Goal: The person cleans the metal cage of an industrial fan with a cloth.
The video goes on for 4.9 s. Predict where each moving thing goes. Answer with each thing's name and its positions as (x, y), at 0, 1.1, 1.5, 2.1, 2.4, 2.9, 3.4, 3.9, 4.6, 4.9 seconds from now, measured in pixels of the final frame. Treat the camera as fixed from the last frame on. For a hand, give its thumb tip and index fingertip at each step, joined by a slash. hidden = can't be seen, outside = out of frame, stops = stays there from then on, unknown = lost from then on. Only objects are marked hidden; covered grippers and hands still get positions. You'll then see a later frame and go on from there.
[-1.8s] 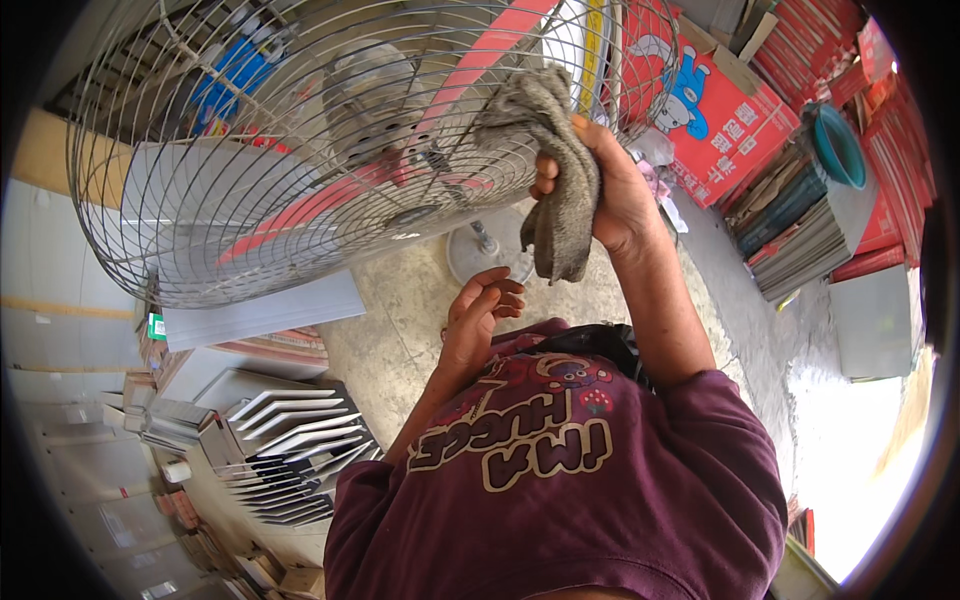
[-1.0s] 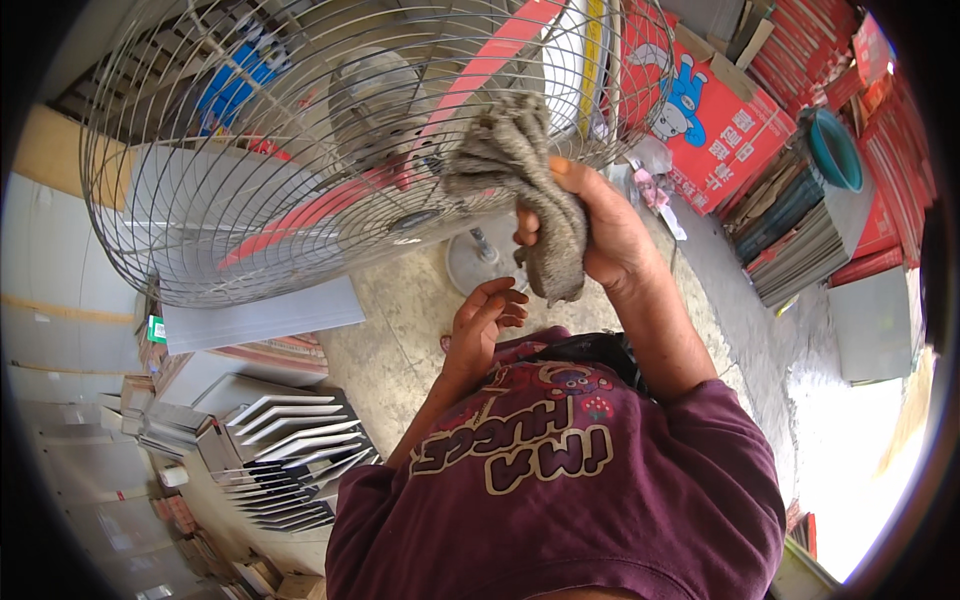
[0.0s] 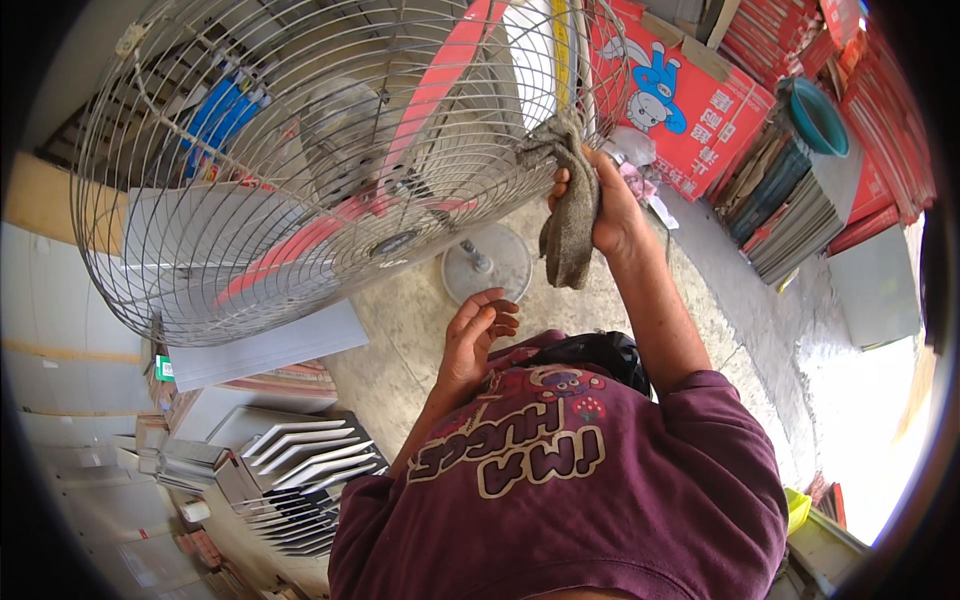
dirty gray cloth: (573, 192) (474, 153) (587, 186) (506, 133) (584, 147) (562, 211) (513, 297) (486, 273) (534, 36) (620, 106)
left hand: (489, 309)/(500, 293) (486, 312)/(495, 296) (494, 310)/(506, 295) (488, 313)/(497, 296) (487, 314)/(496, 298) (508, 276)/(506, 247) (494, 311)/(485, 262) (480, 289)/(463, 253) (514, 327)/(516, 303) (516, 330)/(519, 305)
right hand: (586, 147)/(565, 156) (493, 100)/(443, 111) (601, 141)/(578, 150) (523, 87)/(478, 105) (599, 100)/(573, 113) (573, 180)/(551, 202) (513, 268)/(498, 301) (504, 306)/(501, 255) (547, 62)/(557, 3) (614, 109)/(633, 80)

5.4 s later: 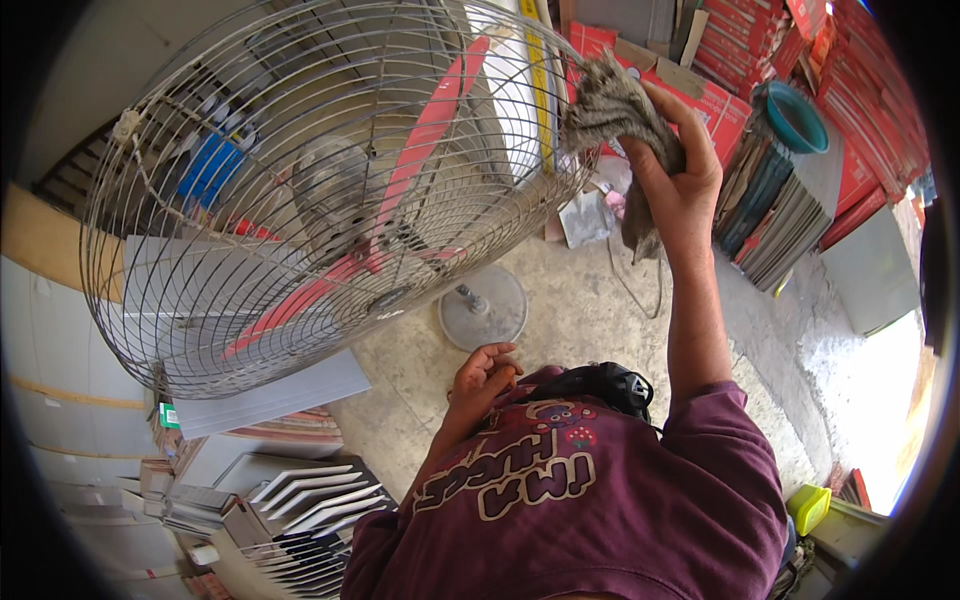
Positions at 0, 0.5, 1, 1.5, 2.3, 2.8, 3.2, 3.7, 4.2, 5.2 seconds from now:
dirty gray cloth: (630, 132) (558, 48) (633, 138) (575, 47) (617, 165) (634, 185) (612, 148) (599, 220) (607, 167) (588, 195)
right hand: (625, 138)/(646, 91) (528, 37)/outside (627, 129)/(631, 106) (544, 32)/outside (611, 147)/(619, 129) (629, 178)/(637, 159) (605, 137)/(617, 113) (591, 217)/(604, 201) (603, 176)/(627, 155) (579, 214)/(601, 188)

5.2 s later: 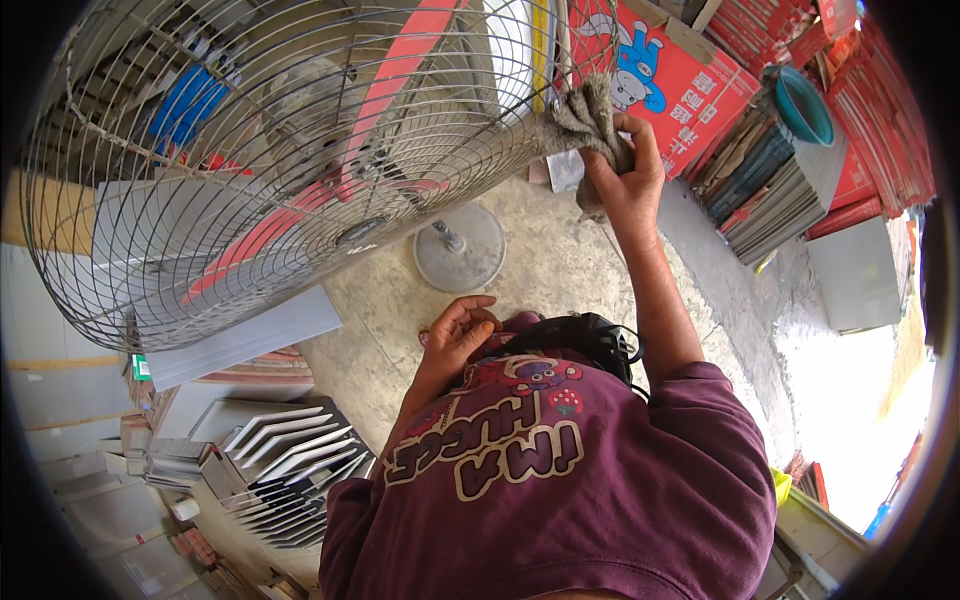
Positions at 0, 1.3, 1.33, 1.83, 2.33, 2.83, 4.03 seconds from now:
dirty gray cloth: (591, 132) (521, 143) (523, 141) (503, 196) (535, 149) (525, 184) (465, 205)
right hand: (579, 151)/(607, 127) (518, 159)/(541, 129) (516, 160)/(539, 132) (511, 211)/(514, 178) (528, 161)/(544, 136) (519, 189)/(531, 169) (468, 218)/(472, 185)

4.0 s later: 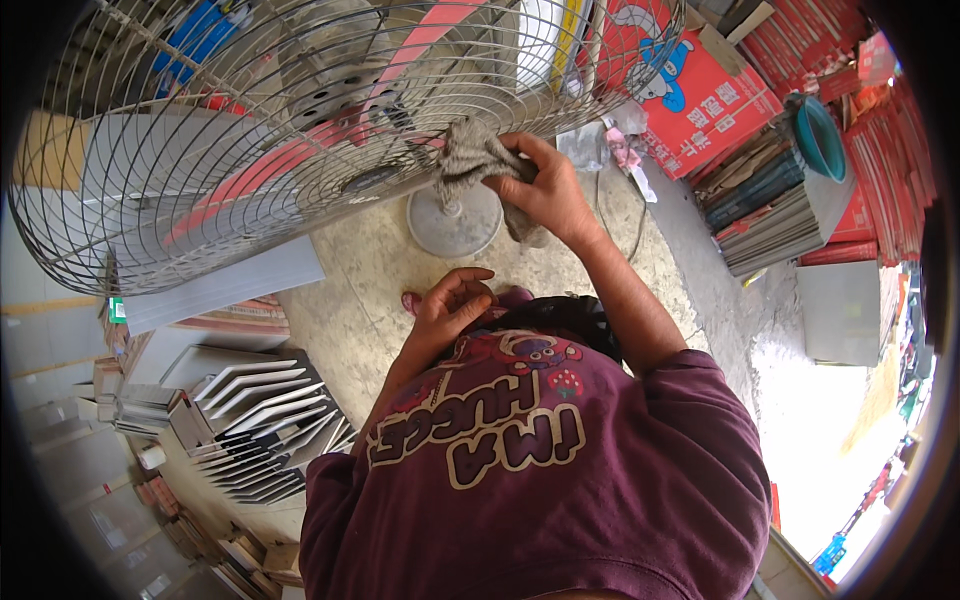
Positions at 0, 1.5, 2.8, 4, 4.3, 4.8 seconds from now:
dirty gray cloth: (487, 168) (455, 175) (534, 177) (564, 170) (565, 171) (607, 135)
right hand: (489, 182)/(497, 148) (450, 185)/(456, 163) (527, 152)/(529, 149) (560, 150)/(563, 149) (560, 155)/(567, 148) (605, 125)/(615, 117)

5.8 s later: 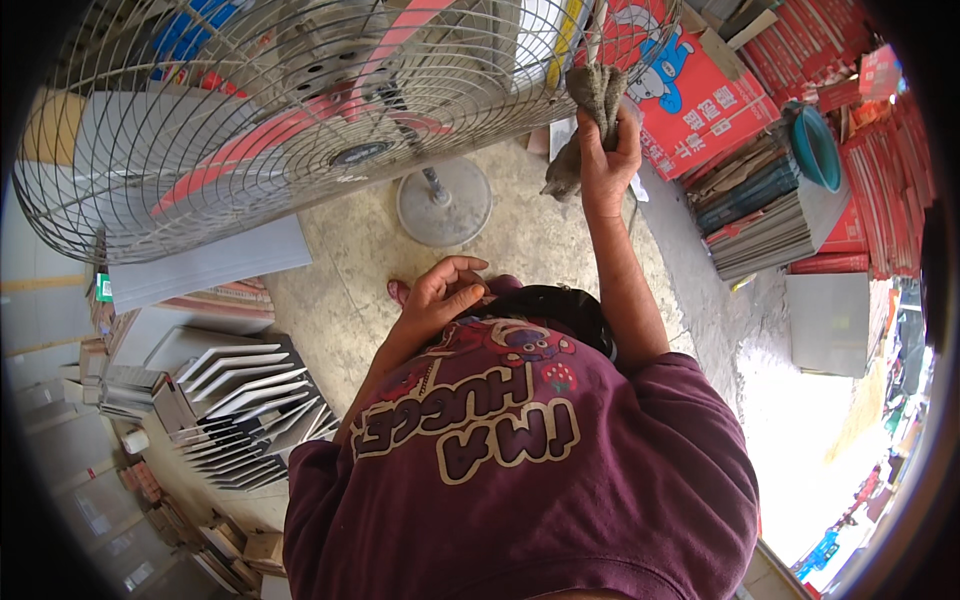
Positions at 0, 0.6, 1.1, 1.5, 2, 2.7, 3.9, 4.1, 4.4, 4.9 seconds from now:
dirty gray cloth: (591, 117) (536, 161) (571, 117) (546, 143) (534, 144) (521, 148) (498, 142) (484, 157) (479, 148) (462, 168)
left hand: (482, 290)/(485, 266) (469, 290)/(472, 267) (479, 291)/(483, 270) (473, 291)/(477, 270) (470, 295)/(474, 271) (473, 298)/(476, 276) (462, 291)/(466, 269) (462, 288)/(467, 267) (465, 285)/(469, 266) (454, 283)/(458, 263)
right hand: (579, 115)/(598, 109) (527, 149)/(545, 141) (556, 125)/(575, 112) (540, 131)/(558, 118) (529, 144)/(546, 130) (515, 145)/(531, 130) (493, 151)/(510, 129) (488, 163)/(502, 144) (477, 156)/(493, 136) (450, 168)/(464, 153)

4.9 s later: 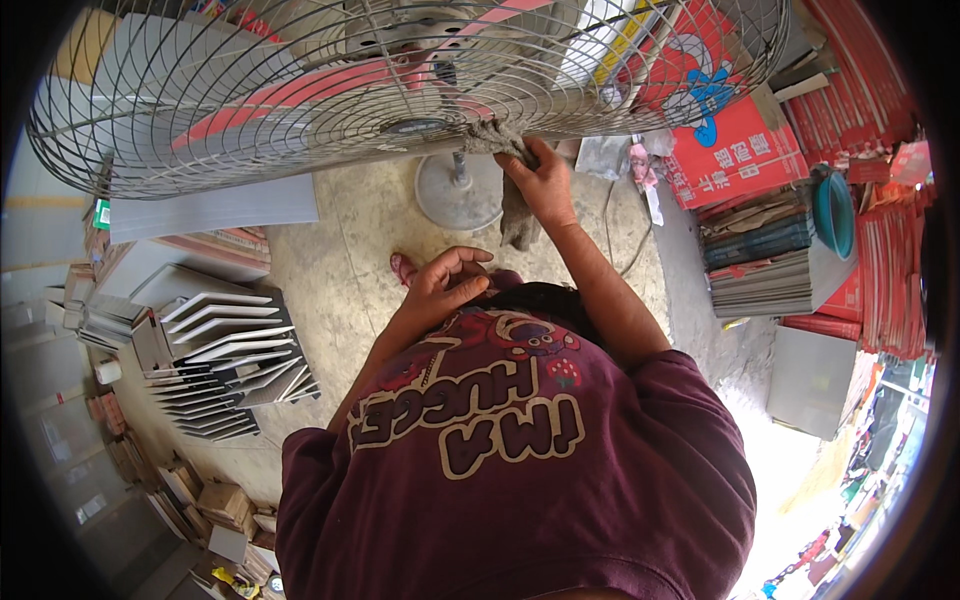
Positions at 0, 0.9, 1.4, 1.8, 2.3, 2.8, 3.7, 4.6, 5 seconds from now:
dirty gray cloth: (509, 162) (493, 171) (482, 186) (457, 159) (505, 171) (568, 171) (481, 155) (513, 171) (487, 141)
right hand: (498, 161)/(513, 147) (486, 162)/(485, 160) (473, 168)/(469, 172) (451, 167)/(448, 151) (501, 150)/(498, 144) (576, 146)/(571, 142) (471, 168)/(475, 146) (504, 179)/(509, 170) (495, 163)/(509, 138)

